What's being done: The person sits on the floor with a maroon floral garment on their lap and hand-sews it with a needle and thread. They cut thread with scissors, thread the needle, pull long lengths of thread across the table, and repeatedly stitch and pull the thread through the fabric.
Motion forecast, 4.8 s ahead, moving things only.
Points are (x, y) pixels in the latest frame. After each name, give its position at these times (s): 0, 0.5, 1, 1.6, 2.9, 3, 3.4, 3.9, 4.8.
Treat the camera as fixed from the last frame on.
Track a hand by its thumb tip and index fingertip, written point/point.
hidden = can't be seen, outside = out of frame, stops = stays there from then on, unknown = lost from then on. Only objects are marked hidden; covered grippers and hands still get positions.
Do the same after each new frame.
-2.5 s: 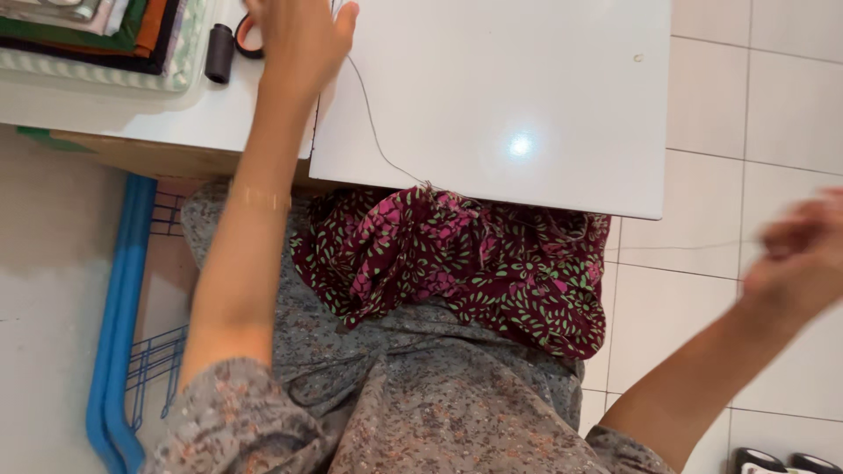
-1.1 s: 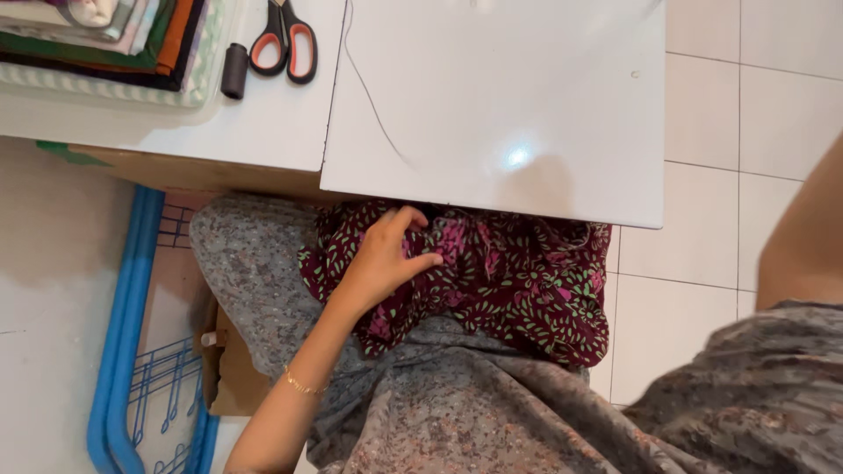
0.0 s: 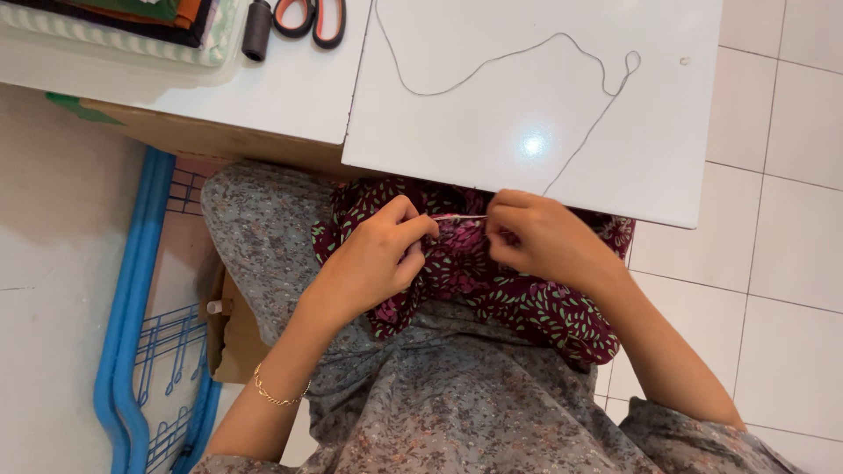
maroon floral garment: (468, 267) (472, 266) (473, 269) (477, 273) stops
sewing needle: hidden hidden hidden hidden hidden (513, 228) (511, 229) (507, 228) (503, 212)
long dark thread: (553, 37) (546, 44) (541, 51) stops
left hand: (420, 249)/(431, 232) (435, 251)/(444, 234) (445, 241)/(450, 229) (460, 251)/(435, 247) (480, 243)/(468, 237) (477, 242)/(478, 220) (508, 249)/(499, 227) (487, 232)/(494, 232) (489, 220)/(491, 218)
right hand: (495, 239)/(498, 234) (533, 236)/(535, 231) (538, 233)/(539, 228) (536, 239)/(536, 234) (535, 243)/(534, 235) (531, 244)/(530, 238) (526, 245)/(525, 239) (525, 247)/(523, 242) (511, 222)/(515, 221)

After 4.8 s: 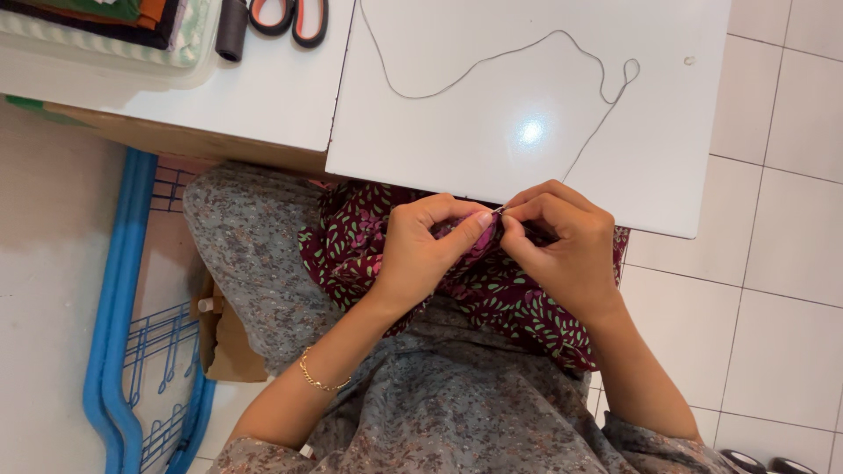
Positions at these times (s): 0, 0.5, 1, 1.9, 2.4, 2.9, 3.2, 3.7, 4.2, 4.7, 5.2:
sewing needle: (501, 209) (492, 205) (486, 205) (495, 190) (591, 83) outside outside stops
long dark thread: (543, 39) (541, 36) (536, 37) (549, 32) (509, 43) (504, 160) (495, 168) (512, 149) (528, 151) (535, 135) (631, 87)
left hand: (486, 217)/(488, 215) (487, 218)/(487, 201) (480, 211)/(482, 201) (481, 209)/(486, 197) (465, 209)/(472, 205) (434, 197)/(443, 195) (448, 199)/(455, 196) (459, 205)/(468, 200) (463, 203)/(472, 199) (467, 209)/(475, 205) (470, 212)/(477, 209)
right hand: (509, 219)/(513, 218) (498, 231)/(499, 206) (485, 241)/(494, 206) (508, 198)/(500, 200) (614, 86)/(602, 91) outside (557, 98)/(532, 106) (548, 64)/(587, 111) (530, 99)/(518, 111) (535, 83)/(574, 129) (529, 130)/(529, 130)

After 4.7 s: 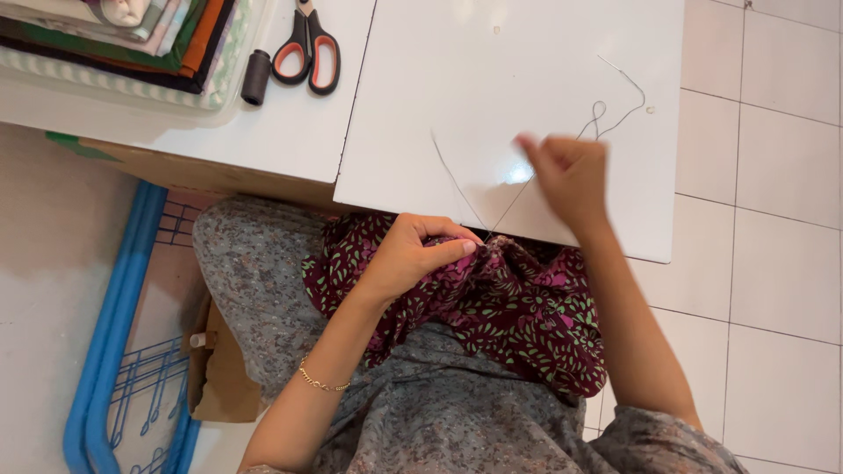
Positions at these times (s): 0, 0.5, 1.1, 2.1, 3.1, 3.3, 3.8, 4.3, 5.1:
maroon floral garment: (464, 300) (468, 302) (469, 297) (481, 295) (469, 295) stops
sewing needle: (609, 62) (609, 62) (609, 62) (613, 62) (492, 238) (496, 237) (495, 234) (501, 242) (490, 233)
long dark thread: (529, 182) (609, 142) (612, 136) (607, 143) (567, 174) (567, 172) (566, 171) (561, 176) (560, 183)
left hand: (470, 246)/(477, 243) (473, 249)/(479, 246) (471, 236)/(479, 232) (467, 233)/(473, 230) (473, 238)/(479, 236) (475, 240)/(478, 241) (479, 244)/(477, 241) (485, 260)/(481, 247) (481, 242)/(480, 229)
right hand: (527, 138)/(563, 178) (524, 177)/(524, 177) (504, 147)/(557, 181) (620, 69)/(628, 69) (500, 254)/(501, 256) (502, 250)/(505, 254) (502, 246)/(504, 252) (509, 254)/(511, 256) (493, 262)/(497, 244)

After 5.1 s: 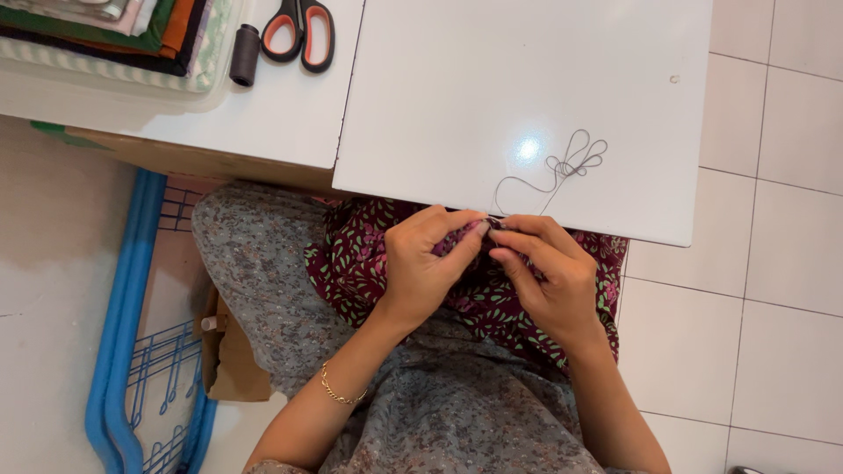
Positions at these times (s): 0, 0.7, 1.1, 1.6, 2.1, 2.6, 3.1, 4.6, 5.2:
sewing needle: (491, 221) (505, 180) (743, 110) (474, 182) (538, 65) (625, 13) (637, 20) stops
long dark thread: (569, 163) (524, 204) (641, 177) (597, 57) (548, 167) (556, 127) (555, 123) (573, 95) (566, 101)
left hand: (482, 228)/(481, 213) (494, 230)/(497, 216) (446, 190)/(450, 185) (472, 202)/(476, 194) (506, 291)/(514, 283) (484, 258)/(491, 253) (485, 248)/(491, 246) (479, 226)/(487, 218) (480, 228)/(488, 221)
right hand: (496, 248)/(499, 229) (515, 169)/(526, 181) (820, 34)/(815, 87) (480, 186)/(472, 185) (558, 20)/(552, 32) (621, 4)/(610, 2) (538, 145)/(547, 157) (582, 167)/(596, 179) outside/(632, 10)

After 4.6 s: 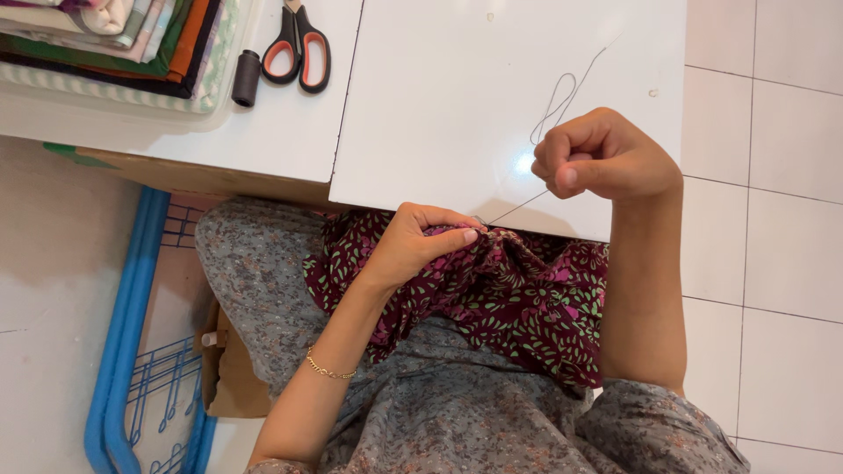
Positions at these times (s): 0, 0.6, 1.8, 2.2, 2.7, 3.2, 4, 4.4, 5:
sewing needle: (611, 43) (611, 43) (611, 43) (611, 43) (611, 43) (620, 50) (592, 121) (492, 221) (510, 224)
long dark thread: (556, 111) (554, 119) (572, 110) (570, 110) (578, 110) (572, 123) (563, 151) stops
left hand: (473, 235)/(481, 228) (474, 237)/(482, 231) (469, 223)/(478, 218) (471, 218)/(481, 213) (471, 235)/(478, 232) (473, 229)/(480, 225) (469, 215)/(474, 209) (463, 216)/(470, 190) (436, 235)/(448, 227)
right hand: (565, 175)/(580, 187) (601, 5)/(610, 37) (496, 211)/(507, 220) (492, 207)/(506, 215) (543, 188)/(542, 187) (619, 51)/(658, 52) (612, 125)/(605, 134) (495, 228)/(488, 224) (521, 239)/(518, 237)

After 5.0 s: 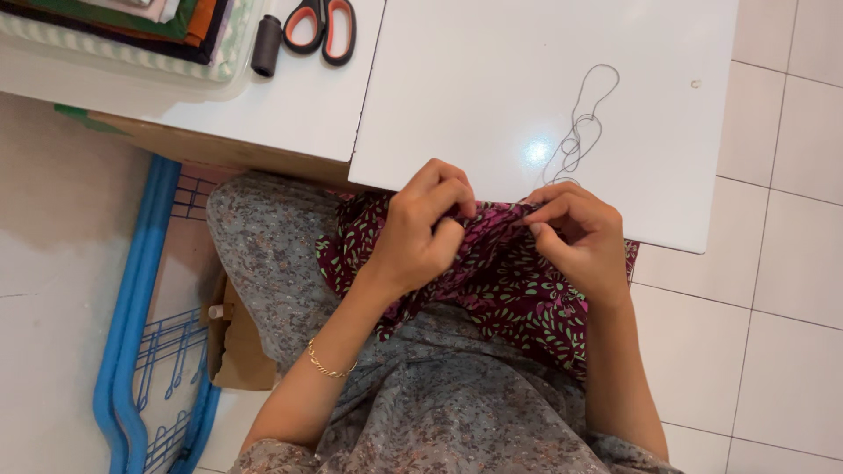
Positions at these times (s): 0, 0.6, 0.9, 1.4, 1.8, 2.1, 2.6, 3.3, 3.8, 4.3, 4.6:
left hand: (447, 220)/(461, 212) (485, 226)/(466, 227) (480, 228)/(457, 234) (475, 224)/(488, 212) (500, 236)/(490, 220) (493, 224)/(479, 217) (488, 219)/(471, 220) (504, 225)/(490, 219) (499, 218)/(495, 196) (502, 209)/(494, 204) (503, 208)/(497, 202)

